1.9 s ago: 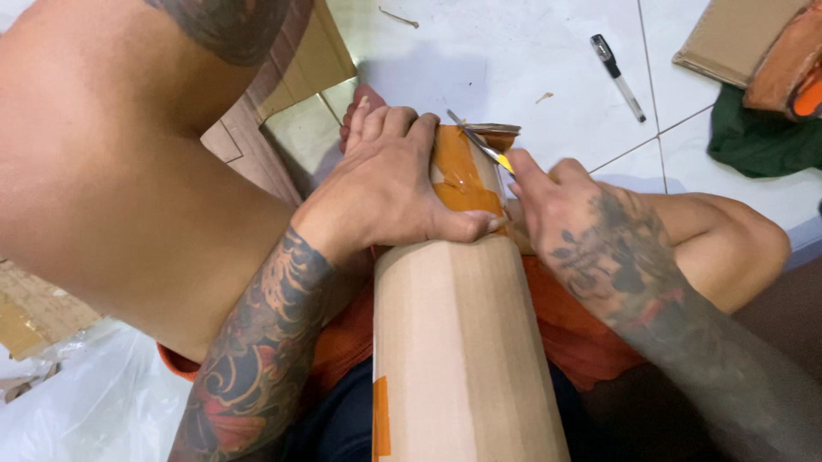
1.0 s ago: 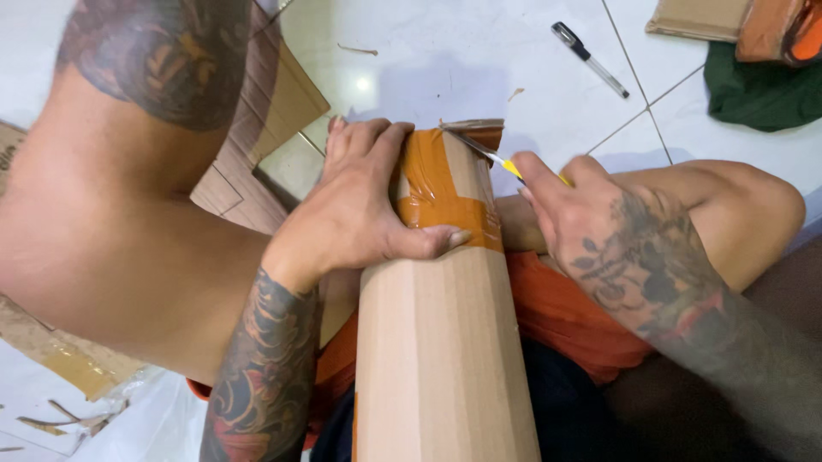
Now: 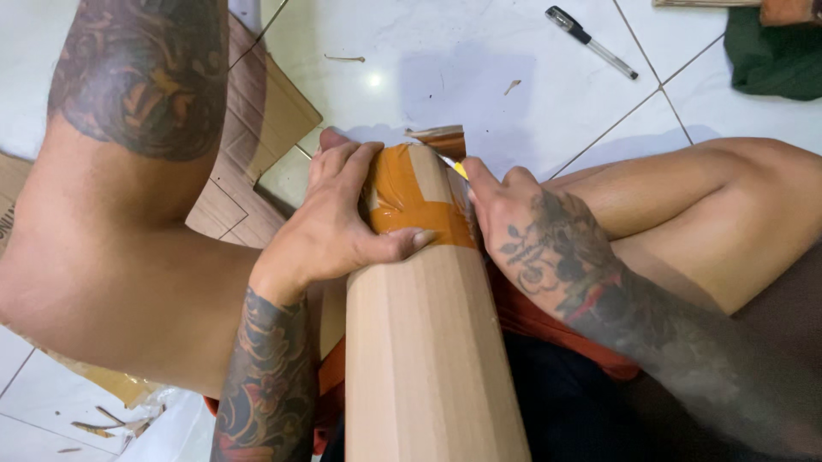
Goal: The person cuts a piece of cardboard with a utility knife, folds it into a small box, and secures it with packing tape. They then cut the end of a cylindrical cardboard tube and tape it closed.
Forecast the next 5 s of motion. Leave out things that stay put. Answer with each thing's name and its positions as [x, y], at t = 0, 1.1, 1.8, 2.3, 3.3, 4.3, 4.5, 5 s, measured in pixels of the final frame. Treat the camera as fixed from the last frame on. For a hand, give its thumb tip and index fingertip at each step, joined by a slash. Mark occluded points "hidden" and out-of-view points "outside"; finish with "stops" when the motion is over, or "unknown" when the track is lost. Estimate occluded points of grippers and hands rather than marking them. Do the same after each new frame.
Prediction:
taped cardboard tube: [426, 308] [425, 316] [440, 303] [442, 295] [452, 294] [440, 293] [439, 293] [431, 288]
yellow utility knife: [460, 169] [474, 204] [496, 199] [517, 192] [546, 199] [520, 176] [523, 177] [682, 146]
left hand: [422, 244]/[374, 148] [423, 239]/[382, 144] [437, 215]/[391, 141] [441, 210]/[399, 137] [440, 214]/[407, 117] [431, 217]/[391, 109] [424, 214]/[386, 111] [397, 210]/[359, 98]
right hand: [481, 200]/[481, 169] [502, 238]/[496, 196] [521, 264]/[502, 190] [535, 247]/[519, 180] [548, 240]/[542, 165] [546, 237]/[539, 161] [536, 226]/[534, 159] [647, 206]/[674, 147]

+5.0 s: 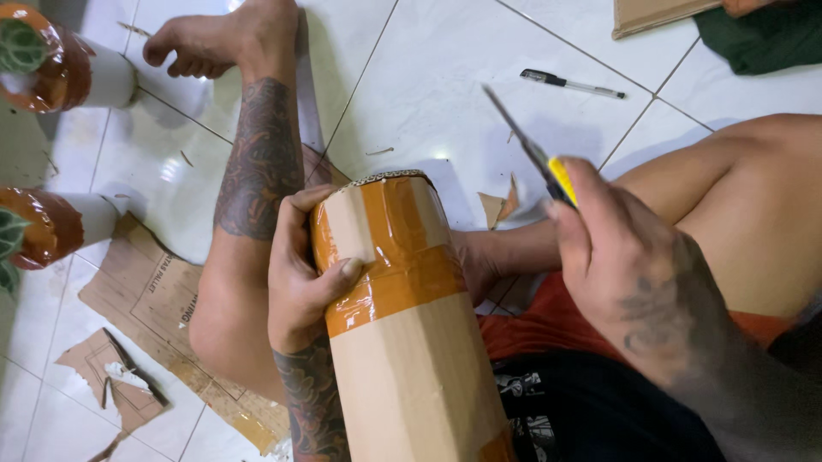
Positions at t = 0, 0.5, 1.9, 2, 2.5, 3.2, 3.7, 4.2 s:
taped cardboard tube: [405, 323] [392, 327] [408, 321] [408, 322] [411, 321] [400, 321] [384, 321] [364, 306]
yellow utility knife: [552, 173] [445, 178] [450, 225] [453, 231] [463, 231] [468, 236] [431, 197] [444, 147]
left hand: [357, 266]/[333, 202] [297, 252]/[308, 189] [358, 222]/[354, 190] [359, 223]/[354, 189] [359, 222]/[357, 184] [348, 218]/[349, 179] [330, 218]/[331, 174] [261, 75]/[236, 71]
right hand: [545, 223]/[551, 175] [444, 200]/[444, 174] [480, 274]/[480, 213] [483, 282]/[477, 216] [470, 266]/[468, 197] [468, 251]/[468, 188] [487, 252]/[479, 199] [448, 163]/[440, 159]

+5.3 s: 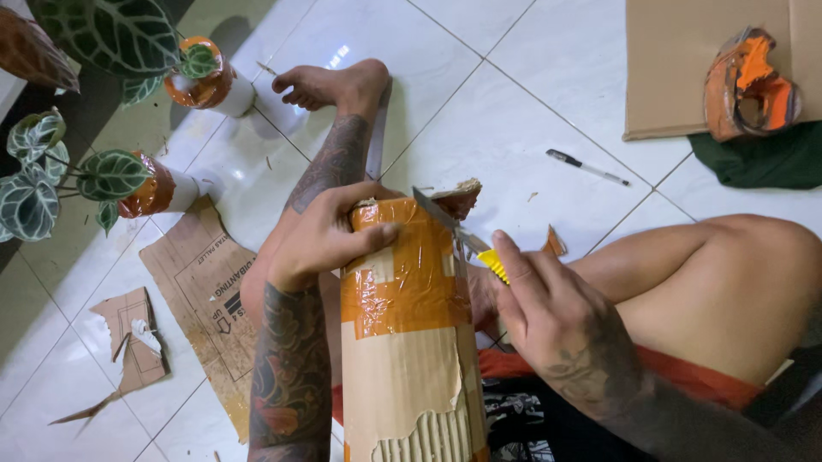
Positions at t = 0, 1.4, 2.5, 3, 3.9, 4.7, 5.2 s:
yellow utility knife: [488, 258] [462, 228] [452, 218] [497, 250] [491, 234] [512, 236] [508, 283]
left hand: [398, 229]/[400, 206] [394, 226]/[400, 205] [379, 224]/[392, 203] [378, 223]/[389, 205] [356, 230]/[374, 202] [362, 247]/[371, 225] [390, 244]/[374, 212]
right hand: [495, 279]/[500, 220] [478, 257]/[468, 204] [485, 263]/[497, 238] [494, 268]/[505, 244] [509, 259]/[518, 235] [520, 266]/[520, 236] [511, 297]/[514, 244]

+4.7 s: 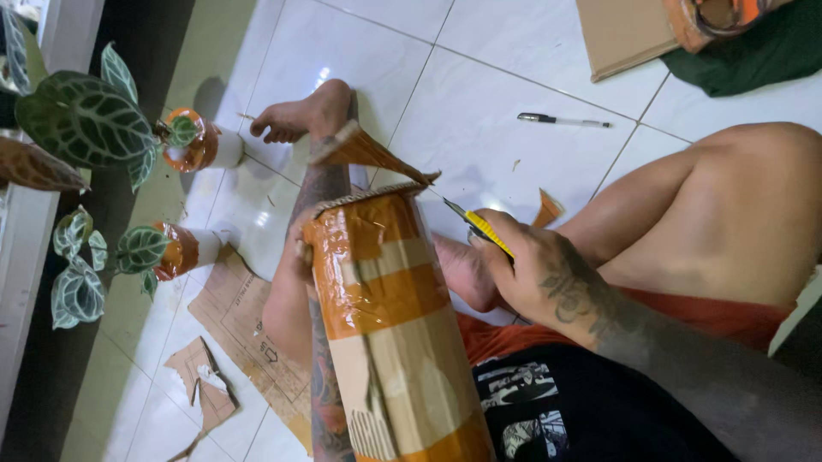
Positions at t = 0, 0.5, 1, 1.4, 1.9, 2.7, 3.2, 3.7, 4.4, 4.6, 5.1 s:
taped cardboard tube: [396, 327] [402, 330] [397, 331] [397, 328] [387, 333] [381, 336] [395, 330] [389, 330] [346, 341] [379, 322] [354, 323]
yellow utility knife: [482, 227] [475, 272] [416, 253] [416, 238] [413, 251] [404, 237] [443, 214] [467, 245] [509, 232] [468, 184] [423, 213]
left hand: [344, 260]/[353, 237] [365, 252]/[348, 224] [366, 253]/[344, 221] [373, 242]/[354, 217] [361, 244]/[342, 216] [358, 246]/[340, 218] [360, 246]/[340, 221] [346, 246]/[332, 221] [254, 279]/[249, 254] [292, 242]/[293, 228] [308, 260]/[302, 194]
right hand: [493, 255]/[489, 226] [480, 285]/[475, 234] [453, 289]/[434, 236] [462, 276]/[435, 222] [445, 267]/[428, 218] [457, 259]/[450, 216] [467, 254]/[461, 207] [481, 267]/[478, 226] [516, 245]/[519, 222] [458, 207]/[451, 200] [408, 232]/[409, 216]

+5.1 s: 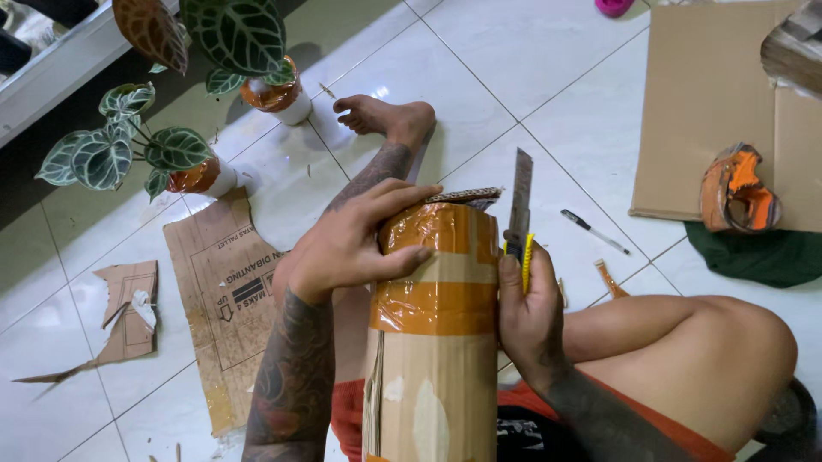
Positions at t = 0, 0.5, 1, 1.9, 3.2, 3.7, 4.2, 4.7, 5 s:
taped cardboard tube: [434, 331] [426, 331] [422, 334] [443, 337] [389, 325] [407, 331] [409, 329] [418, 329] [417, 326]
yellow utility knife: [520, 250] [519, 255] [490, 260] [495, 265] [467, 304] [492, 286] [460, 234] [462, 258] [448, 246]
left hand: [412, 260]/[420, 200] [420, 246]/[419, 211] [418, 251]/[403, 225] [454, 256]/[436, 229] [363, 235]/[364, 209] [385, 246]/[390, 213] [404, 229]/[379, 193] [412, 247]/[388, 214] [414, 246]/[387, 212]
right hand: [504, 263]/[502, 249] [501, 271]/[501, 259] [487, 304]/[500, 243] [509, 295]/[514, 251] [470, 322]/[456, 296] [488, 284]/[470, 275] [456, 249]/[444, 245] [468, 298]/[480, 242] [460, 278]/[460, 230]

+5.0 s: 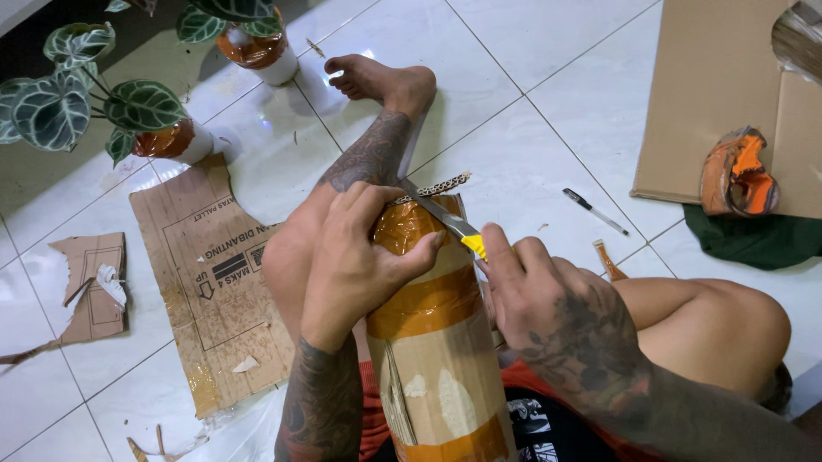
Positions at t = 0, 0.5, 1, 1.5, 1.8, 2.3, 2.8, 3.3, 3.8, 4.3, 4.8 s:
taped cardboard tube: [434, 334] [438, 326] [439, 339] [451, 345] [448, 334] [451, 332] [451, 337] [434, 324] [416, 343] [403, 252] [432, 271]
yellow utility knife: [473, 243] [476, 232] [454, 221] [472, 214] [517, 255] [516, 205] [490, 221] [585, 204] [482, 268] [489, 198] [521, 236]
left hand: [432, 240]/[400, 199] [429, 237]/[412, 189] [428, 235]/[401, 183] [442, 247]/[422, 194] [437, 244]/[422, 199] [433, 245]/[414, 199] [427, 243]/[410, 197] [360, 252]/[354, 206] [361, 350]/[329, 245] [426, 324]/[402, 318] [466, 339]/[476, 289]
right hand: [486, 280]/[487, 223] [478, 260]/[486, 226] [489, 254]/[493, 206] [504, 266]/[507, 219] [541, 282]/[545, 235] [500, 238]/[519, 234] [506, 260]/[518, 230] [558, 226]/[558, 232] [478, 276]/[481, 247] [472, 208]/[481, 181] [510, 240]/[518, 217]

